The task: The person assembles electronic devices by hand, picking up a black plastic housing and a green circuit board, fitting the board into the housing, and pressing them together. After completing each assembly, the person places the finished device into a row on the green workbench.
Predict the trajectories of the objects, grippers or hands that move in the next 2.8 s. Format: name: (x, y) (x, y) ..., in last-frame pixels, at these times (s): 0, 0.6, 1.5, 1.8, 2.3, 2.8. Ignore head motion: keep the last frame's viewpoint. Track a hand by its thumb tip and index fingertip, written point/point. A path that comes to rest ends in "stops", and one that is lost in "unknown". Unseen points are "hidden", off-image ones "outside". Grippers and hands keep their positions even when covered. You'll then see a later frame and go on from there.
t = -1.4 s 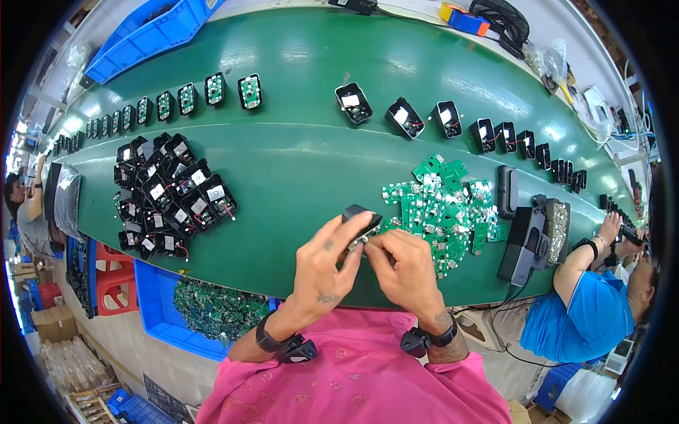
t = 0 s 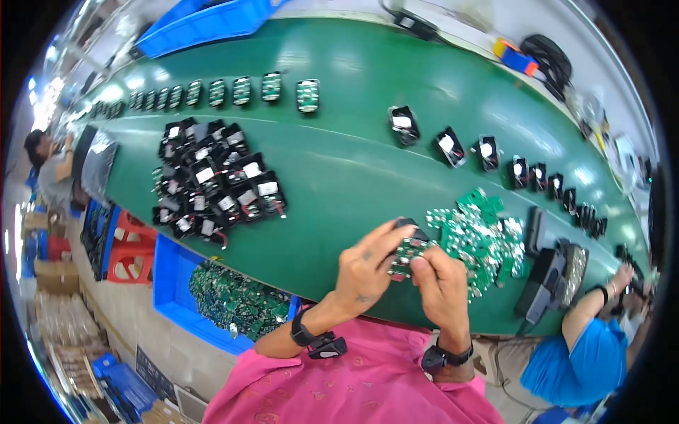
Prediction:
black plastic housing: (407, 244) (401, 244) (360, 110) (358, 96) stops
green circuit board: (407, 255) (401, 248) (359, 110) (358, 95) stops
black plastic housing: (404, 125) (404, 125) (404, 125) (404, 125) (421, 148) (392, 288)
left hand: (392, 250)/(408, 226) (393, 245)/(392, 223) (345, 103)/(345, 94) (358, 98)/(348, 69) (415, 174)/(403, 123) (381, 313)/(396, 279)
right hand: (415, 259)/(418, 269) (411, 250)/(416, 249) (445, 235)/(453, 216) (421, 282)/(434, 244) (419, 272)/(435, 241) (412, 291)/(421, 284)

